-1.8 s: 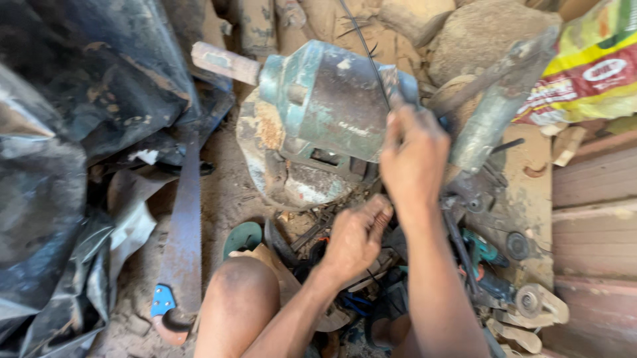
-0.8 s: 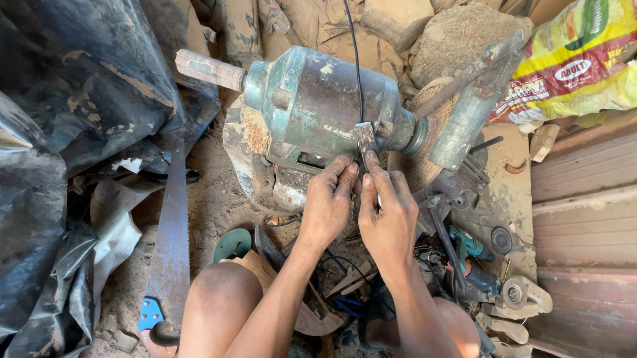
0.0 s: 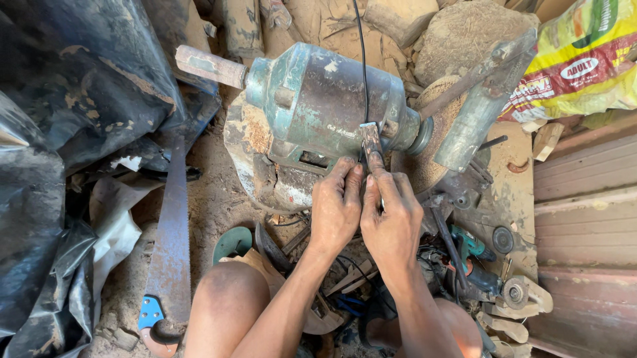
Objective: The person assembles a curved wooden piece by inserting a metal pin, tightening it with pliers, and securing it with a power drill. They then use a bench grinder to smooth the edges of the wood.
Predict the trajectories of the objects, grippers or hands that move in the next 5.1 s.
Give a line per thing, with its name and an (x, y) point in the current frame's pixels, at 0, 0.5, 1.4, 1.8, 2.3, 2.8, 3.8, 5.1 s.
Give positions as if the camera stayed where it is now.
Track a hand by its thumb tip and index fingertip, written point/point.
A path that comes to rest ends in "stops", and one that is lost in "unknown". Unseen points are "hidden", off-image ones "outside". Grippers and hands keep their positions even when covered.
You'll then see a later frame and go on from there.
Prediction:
metal chisel: (372, 146) (373, 144) (372, 135) (371, 139) (369, 141) (370, 143) (392, 111) (372, 136)
black insulated wire: (367, 101) (367, 99) (365, 97) (368, 100) (367, 104) (367, 107) (358, 112) (364, 105)
left hand: (358, 168)/(359, 172) (361, 169)/(361, 172) (353, 172)/(354, 174) (361, 162)/(367, 172) (358, 164)/(362, 166) (358, 165)/(361, 167) (355, 168)/(359, 163) (362, 152)/(366, 145)
right hand: (372, 181)/(374, 156) (373, 176)/(375, 152) (375, 170)/(377, 147) (371, 174)/(373, 149) (370, 175)/(371, 151) (371, 176)/(372, 154) (394, 142)/(397, 120) (373, 172)/(374, 149)

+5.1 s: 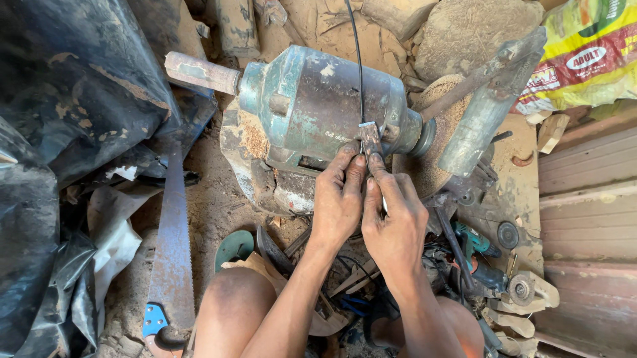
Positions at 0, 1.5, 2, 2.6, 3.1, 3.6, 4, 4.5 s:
metal chisel: (371, 145) (364, 121) (387, 101) (378, 156) (377, 152) (375, 141) (374, 140) (374, 136)
black insulated wire: (362, 111) (357, 127) (363, 153) (367, 145) (362, 130) (366, 126) (366, 120) (365, 129)
left hand: (361, 160)/(366, 152) (357, 178)/(360, 178) (367, 212)/(365, 221) (362, 160)/(370, 158) (359, 148)/(370, 152) (362, 153)/(369, 160) (363, 156)/(370, 152) (361, 163)/(368, 158)
right hand: (373, 183)/(374, 158) (367, 155)/(365, 130) (385, 135)/(390, 113) (364, 184)/(388, 153) (378, 189)/(384, 161) (376, 177)/(380, 149) (373, 177)/(376, 151) (374, 172)/(375, 147)

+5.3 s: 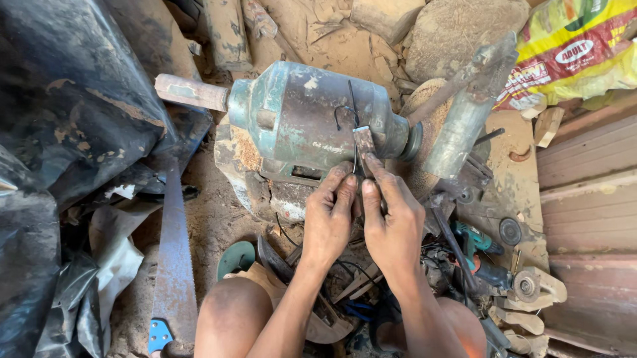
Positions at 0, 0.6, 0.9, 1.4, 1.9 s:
metal chisel: (365, 148) (363, 149) (361, 148) (360, 136) (359, 137)
right hand: (370, 180)/(373, 156) (365, 183)/(366, 159) (363, 181)/(364, 159) (364, 166)/(362, 143) (363, 172)/(362, 148)

